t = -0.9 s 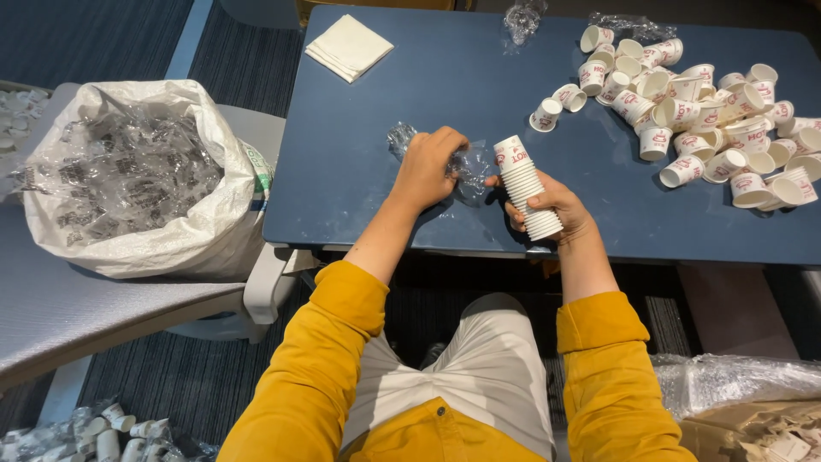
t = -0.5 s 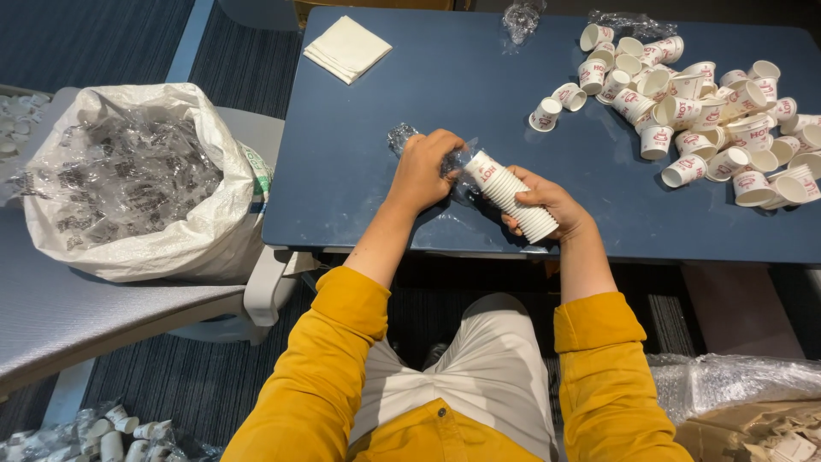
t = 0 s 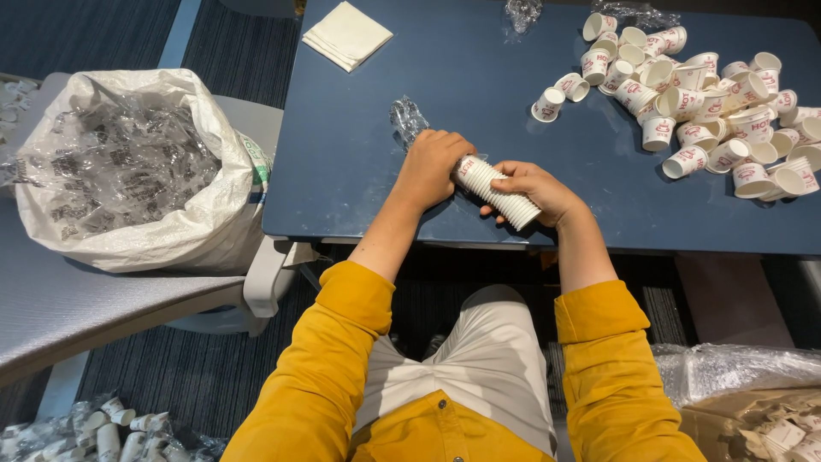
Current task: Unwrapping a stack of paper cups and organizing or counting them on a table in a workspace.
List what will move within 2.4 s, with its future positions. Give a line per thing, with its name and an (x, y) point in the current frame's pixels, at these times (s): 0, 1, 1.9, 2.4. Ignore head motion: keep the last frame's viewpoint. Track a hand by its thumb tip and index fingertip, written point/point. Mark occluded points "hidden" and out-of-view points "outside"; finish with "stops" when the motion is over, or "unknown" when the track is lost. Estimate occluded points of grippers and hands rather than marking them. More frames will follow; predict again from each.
stack of white paper cups: (496, 193) (491, 192) (476, 187) (478, 179)
left hand: (455, 167)/(471, 155) (463, 171)/(472, 164) (473, 176)/(480, 166) (480, 171)/(476, 120)
right hand: (490, 178)/(481, 179) (486, 180)/(488, 168) (498, 155)/(502, 166) (493, 166)/(488, 160)

